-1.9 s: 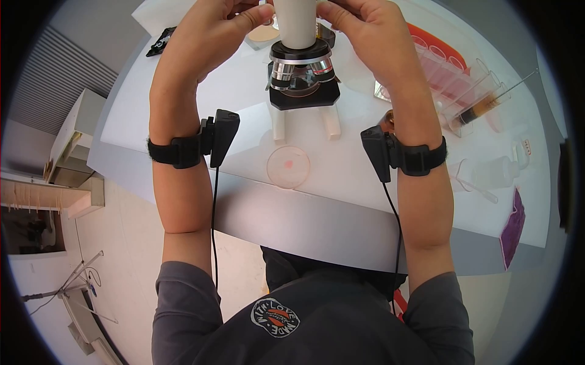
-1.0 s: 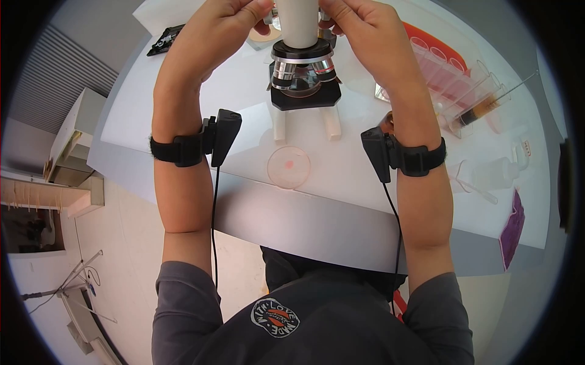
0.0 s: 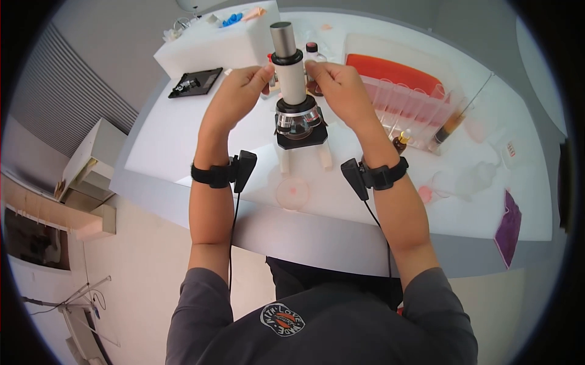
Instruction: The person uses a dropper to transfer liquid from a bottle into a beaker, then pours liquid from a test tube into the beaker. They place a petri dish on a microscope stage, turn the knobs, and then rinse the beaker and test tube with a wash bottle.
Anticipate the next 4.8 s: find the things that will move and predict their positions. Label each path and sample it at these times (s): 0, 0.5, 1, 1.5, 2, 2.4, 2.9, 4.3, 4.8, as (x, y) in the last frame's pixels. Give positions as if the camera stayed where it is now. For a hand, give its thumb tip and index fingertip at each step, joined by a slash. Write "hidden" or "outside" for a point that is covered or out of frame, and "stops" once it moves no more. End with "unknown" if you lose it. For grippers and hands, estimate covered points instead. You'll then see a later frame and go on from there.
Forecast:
clear petri dish: (298, 129) (298, 129) (295, 125) (296, 126) (304, 139) (323, 173) (339, 190) (335, 193) (335, 193)
glass microscope slide: hidden hidden hidden hidden (304, 137) (323, 170) (340, 188) stops
left hand: (272, 65)/(265, 91) (272, 136)/(266, 103) (292, 142)/(275, 108) (293, 145)/(275, 112) (297, 159)/(282, 126) (304, 196)/(290, 160) (307, 222)/(297, 196) (273, 216)/(264, 210) (268, 209)/(262, 183)
right hand: (309, 64)/(308, 80) (323, 122)/(323, 93) (300, 145)/(307, 111) (298, 147)/(305, 113) (303, 161)/(309, 124) (322, 198)/(327, 159) (338, 213)/(341, 177) (399, 247)/(398, 235) (466, 239)/(470, 237)

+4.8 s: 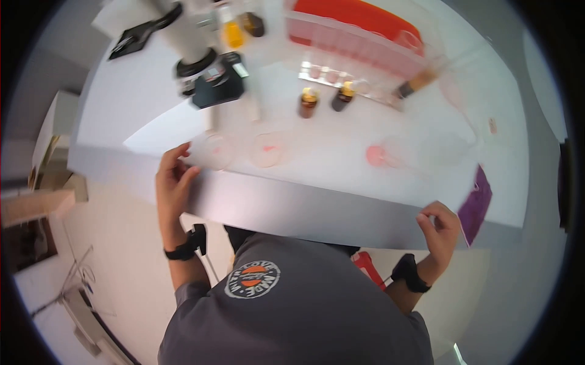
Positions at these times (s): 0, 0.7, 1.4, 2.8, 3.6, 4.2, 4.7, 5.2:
glass microscope slide: (216, 150) (216, 150) (210, 151) (327, 7) outside outside stops
translucent plastic wash bottle: (448, 149) (448, 149) (442, 148) (447, 150) (509, 116) (438, 6) (426, 2) (426, 2)
left hand: (196, 170)/(188, 144) (201, 169)/(198, 149) (199, 166)/(195, 151) outside outside outside stops
right hand: (419, 217)/(424, 217) (439, 172)/(457, 151) (434, 158)/(450, 136) (427, 159)/(443, 136) (484, 118)/(499, 88) (418, 19)/(445, 23) (414, 19)/(438, 25) (415, 19)/(438, 25)

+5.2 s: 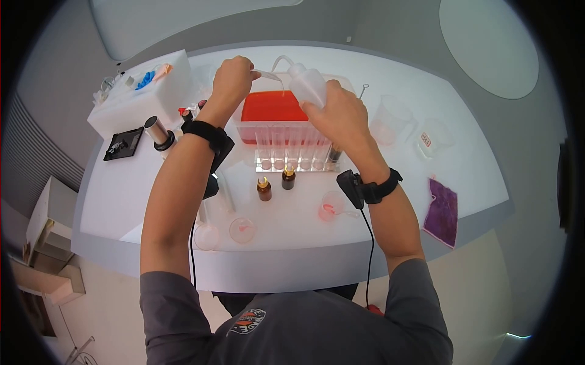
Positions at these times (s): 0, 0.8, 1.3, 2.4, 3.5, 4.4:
glass microscope slide: (269, 76) (251, 116) (248, 112) (245, 109) (202, 238) (205, 239)
translucent plastic wash bottle: (310, 89) (404, 144) (396, 167) (383, 164) (384, 169) (386, 168)
left hand: (256, 74)/(248, 68) (242, 101)/(241, 100) (246, 105)/(240, 97) (244, 106)/(235, 99) (196, 246)/(190, 236) (200, 249)/(190, 235)
right hand: (308, 106)/(328, 98) (391, 154)/(404, 126) (388, 168)/(397, 154) (372, 172)/(384, 160) (375, 171)/(385, 157) (377, 172)/(386, 160)

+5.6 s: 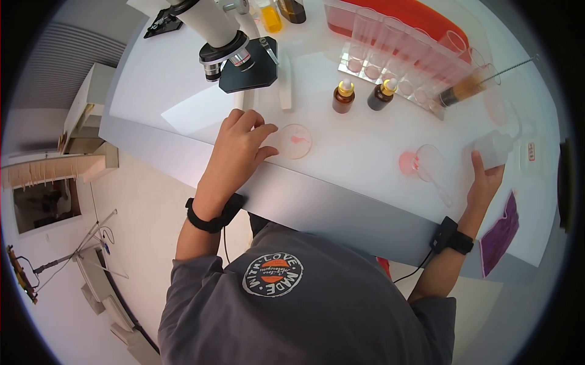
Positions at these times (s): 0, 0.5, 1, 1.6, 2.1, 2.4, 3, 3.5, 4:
glass microscope slide: (295, 140) (294, 140) (298, 136) outside outside outside outside outside outside
translucent plastic wash bottle: (488, 151) (488, 151) (491, 151) (490, 152) (490, 150) (514, 167) (492, 8) outside outside
left hand: (272, 151)/(275, 128) (272, 151)/(275, 131) (272, 152)/(272, 130) outside outside outside outside outside outside
right hand: (475, 150)/(495, 140) (475, 150)/(494, 139) (475, 151)/(494, 141) (475, 151)/(491, 141) (474, 152)/(492, 141) (501, 162)/(519, 156) (473, 11)/(497, 16) outside outside

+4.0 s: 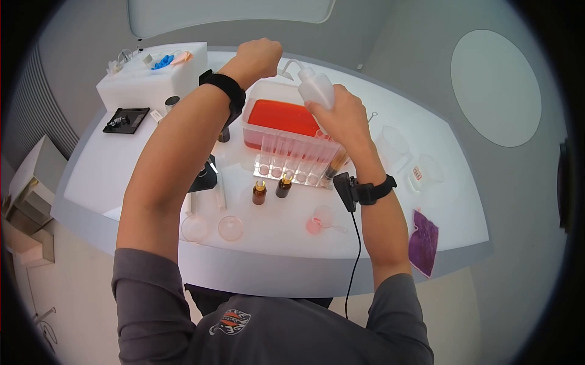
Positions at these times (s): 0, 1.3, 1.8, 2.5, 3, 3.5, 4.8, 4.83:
glass microscope slide: (285, 75) (258, 121) (247, 159) (231, 223) stops
translucent plastic wash bottle: (316, 91) (424, 177) (394, 191) (387, 191) (384, 192) (387, 190) (349, 205) (349, 205)
small clear beaker: (318, 220) (318, 220) (318, 220) (318, 220) (318, 220) (318, 220) (305, 215) (305, 215)
left hand: (269, 71)/(267, 63) (251, 109)/(254, 103) (246, 109)/(248, 98) (225, 231)/(220, 216) (223, 240)/(217, 226) (236, 242)/(230, 220) (304, 226)/(301, 202) (304, 226)/(301, 202)
right hand: (310, 105)/(328, 99) (419, 178)/(431, 162) (388, 191)/(395, 183) (386, 191)/(391, 184) (384, 191)/(391, 184) (382, 192)/(392, 184) (351, 231)/(350, 204) (351, 231)/(350, 204)

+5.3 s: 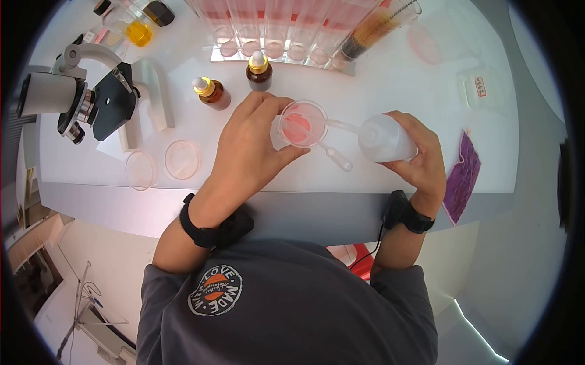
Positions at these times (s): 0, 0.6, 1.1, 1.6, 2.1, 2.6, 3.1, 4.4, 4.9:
translucent plastic wash bottle: (386, 139) (388, 140) (401, 129) (429, 117) stops
small clear beaker: (300, 126) (300, 126) (300, 124) (302, 123) (311, 136) (299, 129) (295, 126) (298, 124) (300, 129)
clear plastic dropper: (327, 150) (327, 150) (327, 150) (327, 150) (339, 163) (325, 167) (335, 169) (391, 146) (401, 141)
left hand: (297, 149)/(289, 105) (298, 149)/(290, 104) (299, 147)/(289, 106) (299, 148)/(289, 105) (300, 151)/(300, 109) (286, 145)/(280, 99) (282, 140)/(276, 97) (286, 143)/(280, 98) (293, 149)/(287, 108)
right hand: (382, 160)/(386, 117) (385, 161)/(387, 118) (386, 148)/(399, 103) (428, 152)/(460, 126) (336, 193)/(347, 174) (331, 192)/(341, 182) (343, 198)/(360, 185) (414, 177)/(428, 157) (447, 186)/(455, 166)

